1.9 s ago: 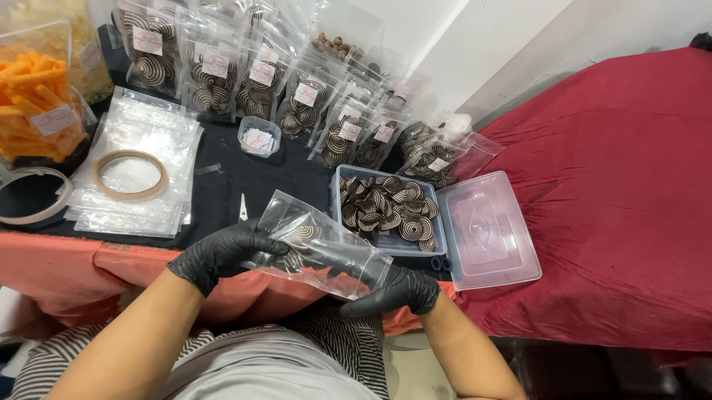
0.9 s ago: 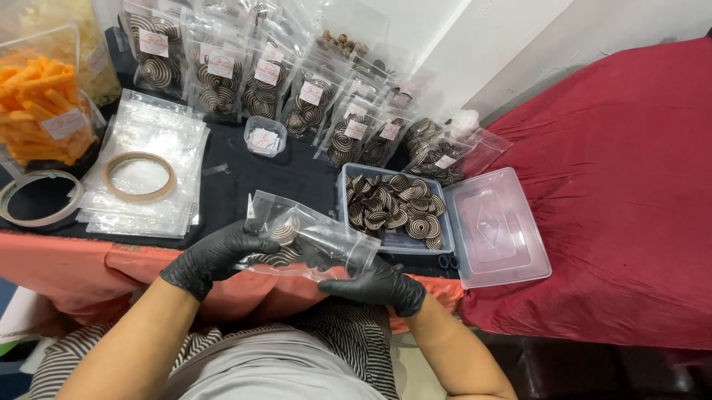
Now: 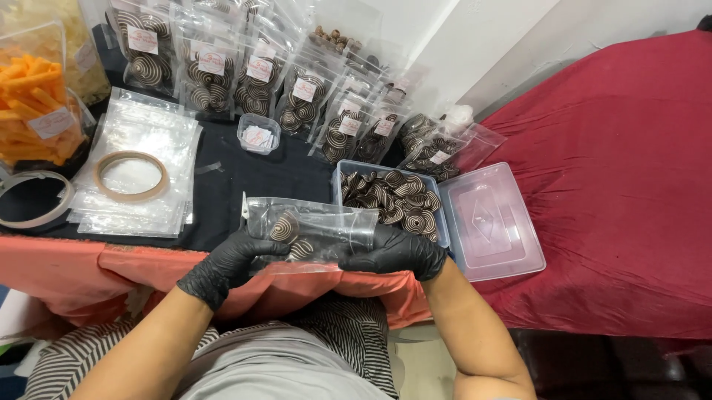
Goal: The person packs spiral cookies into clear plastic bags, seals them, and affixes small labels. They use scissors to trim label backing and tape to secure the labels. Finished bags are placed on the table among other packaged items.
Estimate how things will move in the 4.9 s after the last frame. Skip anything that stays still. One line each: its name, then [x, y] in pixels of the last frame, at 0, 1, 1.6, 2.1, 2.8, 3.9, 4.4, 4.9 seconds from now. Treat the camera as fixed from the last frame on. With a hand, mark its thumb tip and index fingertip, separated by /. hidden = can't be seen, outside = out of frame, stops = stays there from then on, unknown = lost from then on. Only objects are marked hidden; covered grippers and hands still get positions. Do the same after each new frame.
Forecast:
clear zip bag with spiral cookies: [306, 234] [318, 229] [298, 193] [301, 197] [309, 209] [302, 197] [308, 206] [304, 204]
spiral cookie: hidden hidden hidden hidden [328, 213] [302, 200] [309, 206] [304, 204]
spiral cookie: hidden hidden hidden hidden hidden [376, 191] [336, 211] [327, 207]
left hand: [287, 252]/[287, 229] [298, 231]/[302, 220] [278, 200]/[279, 198] [277, 203]/[273, 197] [287, 217]/[284, 202] [278, 208]/[274, 197] [284, 219]/[282, 206] [279, 214]/[278, 202]
right hand: [326, 255]/[310, 238] [355, 264]/[340, 241] [383, 203]/[377, 191] [382, 211]/[384, 203] [341, 214]/[340, 197] [386, 190]/[391, 182] [343, 203]/[348, 194] [375, 185]/[377, 177]

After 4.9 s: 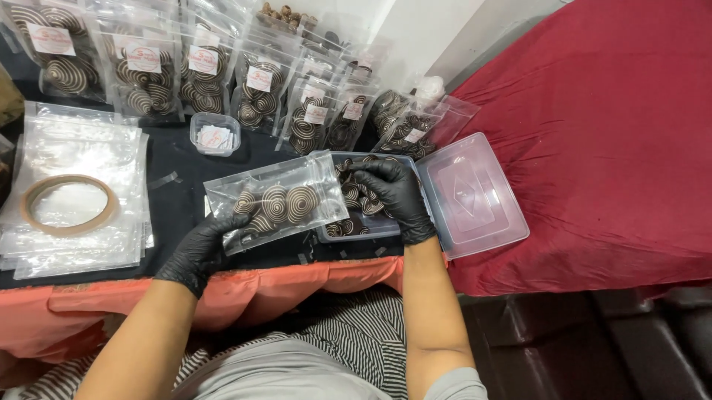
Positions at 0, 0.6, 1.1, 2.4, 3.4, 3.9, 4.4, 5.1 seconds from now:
clear zip bag with spiral cookies: [276, 202] [267, 194] [268, 196] [266, 191] [274, 198] [280, 205] [281, 206] [315, 243]
spiral cookie: [276, 202] [266, 193] [267, 194] [265, 190] [274, 197] [280, 205] [281, 212] [317, 247]
spiral cookie: [301, 202] [291, 194] [291, 194] [289, 189] [301, 195] [307, 207] [309, 209] [346, 234]
spiral cookie: hidden hidden hidden [367, 176] [316, 169] [298, 186] [286, 193] [322, 222]
left hand: [250, 218]/[247, 204] [244, 207]/[244, 206] [244, 206]/[247, 205] [242, 203]/[246, 204] [249, 210]/[247, 197] [255, 217]/[254, 201] [254, 215]/[253, 201] [267, 248]/[266, 247]
right hand: [349, 174]/[350, 165] [345, 213]/[343, 203] [369, 197]/[369, 176] [376, 173]/[379, 177] [332, 178]/[337, 168] [319, 191]/[322, 178] [322, 198]/[319, 200] [354, 222]/[347, 212]

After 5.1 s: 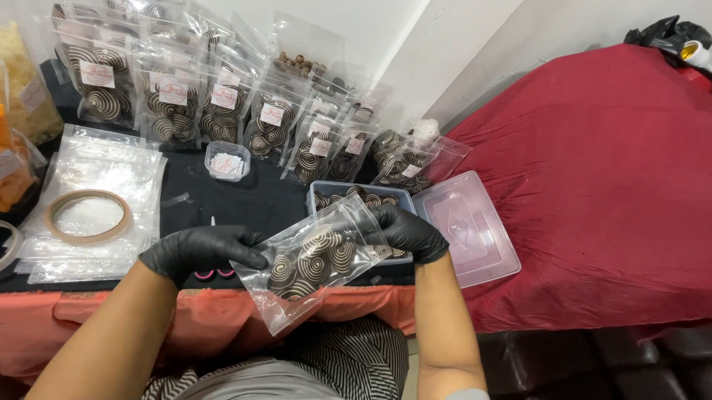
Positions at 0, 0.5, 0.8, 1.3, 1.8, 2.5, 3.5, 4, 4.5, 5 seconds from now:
clear zip bag with spiral cookies: [311, 262] [314, 268] [313, 272] [302, 255] [299, 245] [289, 222] [291, 225] [302, 236] [298, 245] [292, 241]
spiral cookie: [342, 256] [334, 265] [331, 268] hidden hidden hidden hidden hidden hidden hidden
spiral cookie: [319, 243] [312, 253] [309, 255] [299, 237] [292, 226] [279, 206] [282, 210] [296, 223] [298, 227] [290, 221]
spiral cookie: hidden hidden hidden hidden hidden hidden hidden [346, 202] [324, 235] [316, 231]
left hand: [266, 265]/[265, 265] [311, 279]/[313, 248] [316, 280]/[319, 253] [306, 264]/[307, 245] [300, 252]/[301, 235] [297, 232]/[289, 210] [302, 234]/[296, 209] [308, 249]/[303, 222] [303, 252]/[301, 224] [303, 240]/[295, 218]
right hand: [349, 243]/[343, 234] [333, 254]/[326, 246] [329, 248]/[327, 236] [328, 233]/[316, 232] [347, 201]/[341, 191] [375, 222]/[376, 212] [382, 210]/[383, 208] [354, 195]/[355, 185] [339, 221]/[334, 215] [328, 230]/[325, 219]

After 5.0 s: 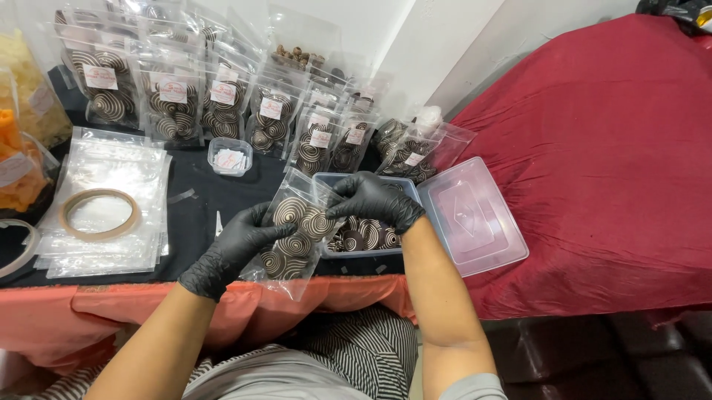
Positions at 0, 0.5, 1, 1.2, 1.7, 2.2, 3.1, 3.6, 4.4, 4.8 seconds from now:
clear zip bag with spiral cookies: [293, 233] [286, 247] [285, 246] [286, 246] [288, 249] [286, 250] [280, 250] [273, 235] stops
spiral cookie: [290, 213] [280, 223] [282, 224] [282, 222] [284, 227] [280, 228] [270, 237] hidden hidden hidden
spiral cookie: [316, 223] [308, 233] [309, 233] [309, 233] [311, 236] [309, 237] [301, 235] hidden hidden hidden
left hand: [302, 232]/[295, 211] [291, 241]/[290, 217] [294, 245]/[291, 217] [294, 242]/[290, 216] [299, 247]/[296, 224] [296, 247]/[291, 229] [297, 211]/[284, 216] [285, 201]/[279, 193] [277, 203]/[272, 194] [271, 200]/[270, 192]
right hand: [328, 222]/[324, 211] [313, 228]/[308, 215] [315, 227]/[316, 218] [315, 227]/[317, 219] [316, 230]/[320, 220] [317, 199]/[314, 207] [305, 219]/[302, 182] [299, 203]/[302, 194] [278, 209]/[282, 194] [275, 202]/[278, 198]

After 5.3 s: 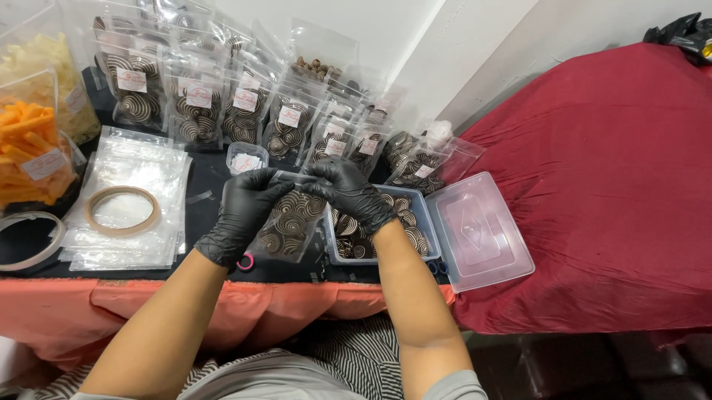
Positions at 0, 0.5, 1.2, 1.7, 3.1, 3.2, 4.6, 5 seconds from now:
left hand: [292, 184]/[287, 175] [289, 181]/[283, 169] [290, 183]/[280, 170] [314, 186]/[304, 175] [260, 227]/[250, 203] [250, 220]/[242, 202] [236, 209]/[229, 192] [214, 203]/[210, 198]
right hand: [301, 186]/[303, 180] [306, 179]/[306, 176] [317, 179]/[321, 176] [310, 189]/[312, 184] [264, 168]/[262, 162] [258, 166]/[256, 160] [229, 208]/[220, 183] [244, 202]/[246, 193]

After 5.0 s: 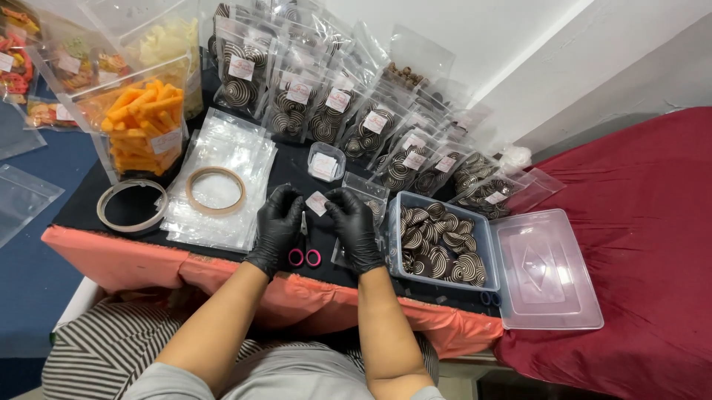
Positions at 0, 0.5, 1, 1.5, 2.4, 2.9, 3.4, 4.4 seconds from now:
small white label with red print: [317, 203] [294, 225] [289, 225] stops
pink-handled scissors: [304, 242] [304, 242] [304, 242] [304, 242] [317, 227] [317, 220] [315, 218] [320, 227]
left hand: [297, 197]/[295, 191] [227, 200]/[228, 185] [227, 223]/[223, 206] [220, 211]/[215, 200] [276, 213]/[266, 208] [286, 211]/[267, 210] [292, 210]/[271, 209] [293, 211]/[271, 211]
right hand: [325, 201]/[327, 192] [300, 217]/[297, 210] [292, 186]/[298, 188] [290, 185]/[295, 184] [315, 223]/[317, 223] [306, 222]/[310, 221] [309, 222]/[311, 226] [290, 235]/[283, 224]

